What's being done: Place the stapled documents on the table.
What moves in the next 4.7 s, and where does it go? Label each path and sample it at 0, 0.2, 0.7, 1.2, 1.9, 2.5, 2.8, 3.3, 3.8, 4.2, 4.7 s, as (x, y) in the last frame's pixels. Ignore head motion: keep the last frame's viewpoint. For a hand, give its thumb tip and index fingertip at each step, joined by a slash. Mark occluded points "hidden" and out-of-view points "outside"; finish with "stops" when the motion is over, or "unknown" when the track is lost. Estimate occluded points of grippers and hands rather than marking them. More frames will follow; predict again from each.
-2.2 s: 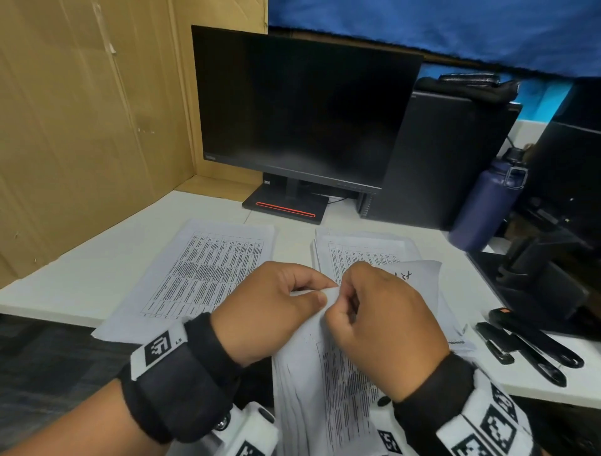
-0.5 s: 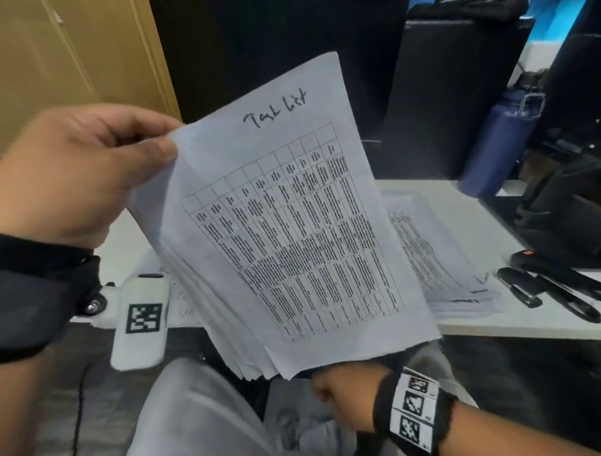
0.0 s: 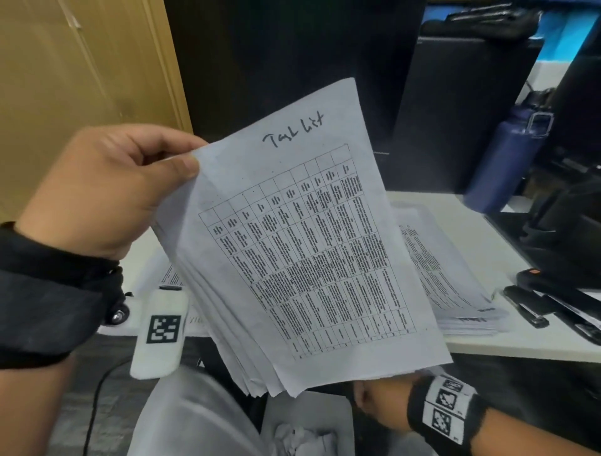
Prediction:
document stack labeled "Task List": (302, 252) (283, 271) (377, 279) (421, 219) (385, 255) (389, 241) (430, 77) (382, 180) (375, 207) (382, 149) (355, 183)
left hand: (195, 159)/(209, 145) (184, 168)/(198, 155) (290, 153)/(316, 147) (327, 206)/(345, 198) (312, 210)/(328, 192) (315, 213)/(321, 197) (320, 115)/(345, 81) (314, 195)/(311, 165) (292, 157)/(303, 138) (302, 129)/(321, 114) (289, 183)/(290, 160)

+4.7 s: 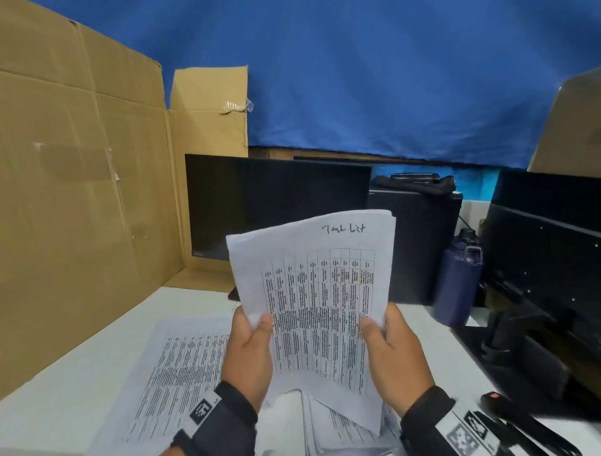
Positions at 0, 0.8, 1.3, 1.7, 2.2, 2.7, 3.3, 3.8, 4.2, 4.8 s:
document stack labeled "Task List": (317, 315) (328, 304) (338, 321) (340, 290) (338, 307) (337, 313) (331, 319) (332, 344) (323, 347) (291, 399)
black stapler with orange mark: (528, 423) (528, 423) (528, 423) (528, 423) (528, 423) hidden hidden hidden hidden (505, 408)
left hand: (264, 312)/(265, 293) (267, 294)/(280, 292) (301, 284)/(305, 236) (294, 296)/(298, 294) (282, 312)/(292, 298) (273, 310)/(286, 294) (276, 304)/(288, 301) (265, 317)/(284, 311) (250, 301)/(272, 302) (250, 328)/(253, 356)
right hand: (367, 317)/(359, 313) (380, 263)/(414, 194) (374, 289)/(372, 288) (400, 296)/(395, 302) (378, 328)/(390, 295) (416, 261)/(463, 185) (403, 232)/(412, 194) (404, 253)/(386, 252) (404, 248)/(387, 248) (494, 406)/(512, 416)

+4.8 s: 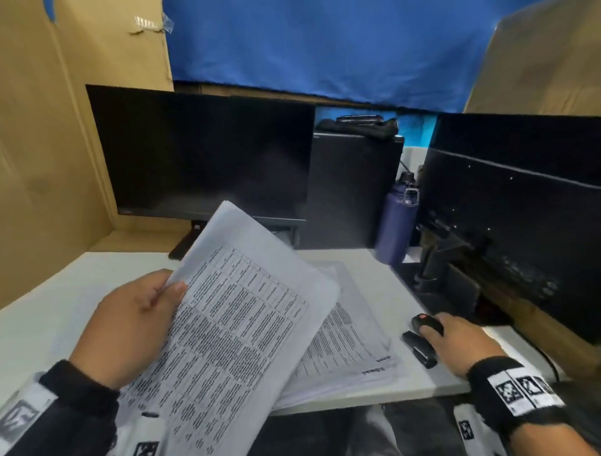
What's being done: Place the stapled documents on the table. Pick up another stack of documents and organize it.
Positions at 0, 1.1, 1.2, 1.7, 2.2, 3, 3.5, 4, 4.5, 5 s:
document stack labeled "Task List": (230, 343) (300, 440) (301, 446) (313, 448) (290, 322) (316, 305) stops
document stack labeled "Admin": (80, 315) (80, 315) (80, 315) (80, 315) (80, 315) (128, 341) (114, 334) (235, 364) (224, 417) (238, 436)
black stapler with orange mark: (430, 324) (381, 326) (377, 330) (379, 325) (462, 335) (445, 342) (426, 349) stops
left hand: (182, 279)/(188, 307) (272, 364)/(258, 392) (277, 367)/(262, 393) (294, 386)/(290, 394) (230, 291)/(241, 289) (126, 325)/(96, 321) (66, 307)/(68, 301) (219, 341)/(225, 318) (216, 317)/(232, 309) (217, 330)/(218, 325)
right hand: (422, 324)/(435, 331) (382, 276)/(358, 296) (386, 276)/(353, 301) (396, 266)/(361, 310) (437, 319)/(448, 332) (392, 300)/(402, 292) (320, 325)/(327, 308) (322, 306)/(323, 287) (309, 340)/(306, 329) (296, 360)/(294, 344)

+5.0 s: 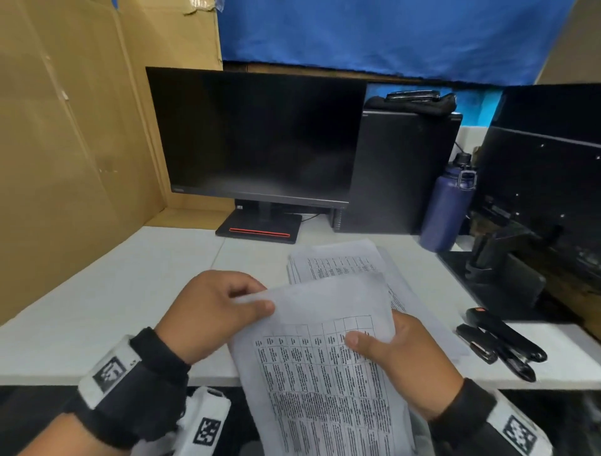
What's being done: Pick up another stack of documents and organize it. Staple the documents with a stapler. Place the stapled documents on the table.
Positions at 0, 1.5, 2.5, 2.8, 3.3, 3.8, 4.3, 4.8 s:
document stack labeled "Admin": (324, 390) (284, 389) (300, 369) (300, 381) (317, 395) (297, 372) (269, 380) (271, 379)
small black staple remover: (477, 342) (331, 327) (336, 331) (334, 329) (325, 332) (397, 315) (404, 323) (404, 323)
left hand: (270, 301)/(272, 296) (297, 315)/(302, 317) (307, 312)/(311, 323) (307, 317)/(314, 327) (299, 318)/(307, 325) (273, 302)/(275, 309) (293, 310)/(295, 315) (290, 315)/(295, 322)
right hand: (346, 336)/(344, 321) (316, 345)/(317, 311) (317, 349)/(322, 318) (318, 347)/(320, 315) (319, 340)/(313, 326) (389, 319)/(400, 318) (301, 321)/(301, 321) (303, 325)/(310, 326)

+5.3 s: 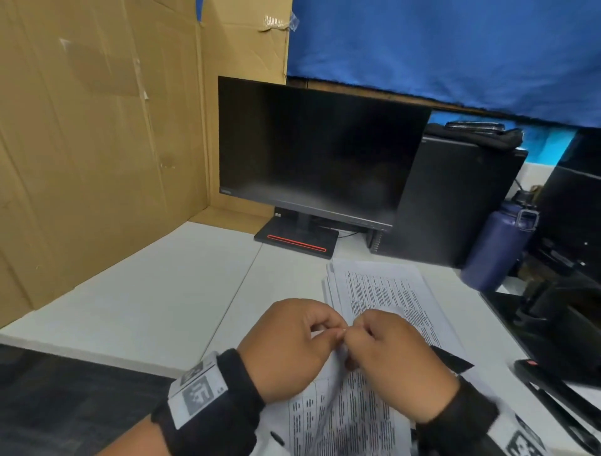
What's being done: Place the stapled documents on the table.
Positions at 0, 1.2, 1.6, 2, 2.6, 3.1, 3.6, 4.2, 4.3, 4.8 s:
document stack labeled "Admin": (343, 418) (287, 320) (292, 323) (330, 341) (406, 288) (382, 273) (365, 263) (375, 250) (364, 242) (382, 238)
left hand: (340, 330)/(350, 338) (250, 222)/(256, 222) (256, 226)/(266, 226) (289, 254)/(305, 252) (336, 242)/(318, 227) (334, 271)/(337, 257) (304, 268)/(317, 257) (300, 246)/(314, 254) (299, 222)/(310, 230) (330, 191)/(332, 98)
right hand: (345, 328)/(349, 351) outside outside (463, 348)/(456, 343) (448, 279)/(454, 259) (425, 303)/(418, 287) (415, 296)/(411, 281) (429, 291)/(479, 249) (433, 272)/(495, 203) (441, 230)/(442, 239)

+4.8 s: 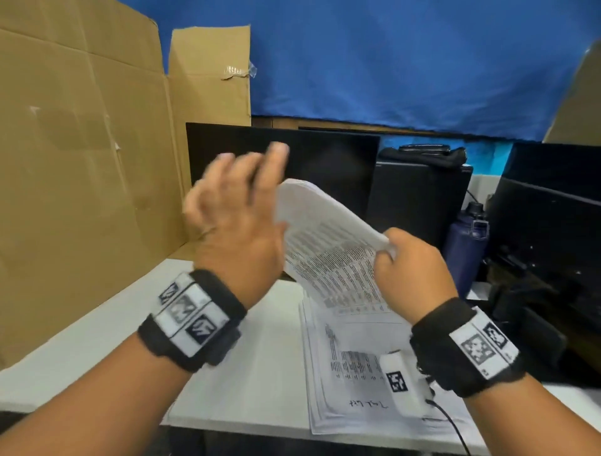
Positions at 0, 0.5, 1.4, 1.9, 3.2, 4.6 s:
document stack labeled "Admin": (336, 263) (331, 257) (329, 283) (331, 285) (296, 350) (373, 428)
black stapler with orange mark: (525, 396) (525, 396) (525, 396) (525, 396) (505, 377) (497, 327)
left hand: (279, 227)/(266, 151) (278, 267)/(290, 257) (279, 288)/(290, 287) (274, 283)/(289, 284) (249, 332)/(258, 351) (328, 384)/(328, 403)
right hand: (386, 252)/(388, 259) (380, 271)/(373, 268) (372, 320)/(366, 303) (372, 322)/(365, 306) (494, 375)/(523, 385) (539, 315)/(485, 305)

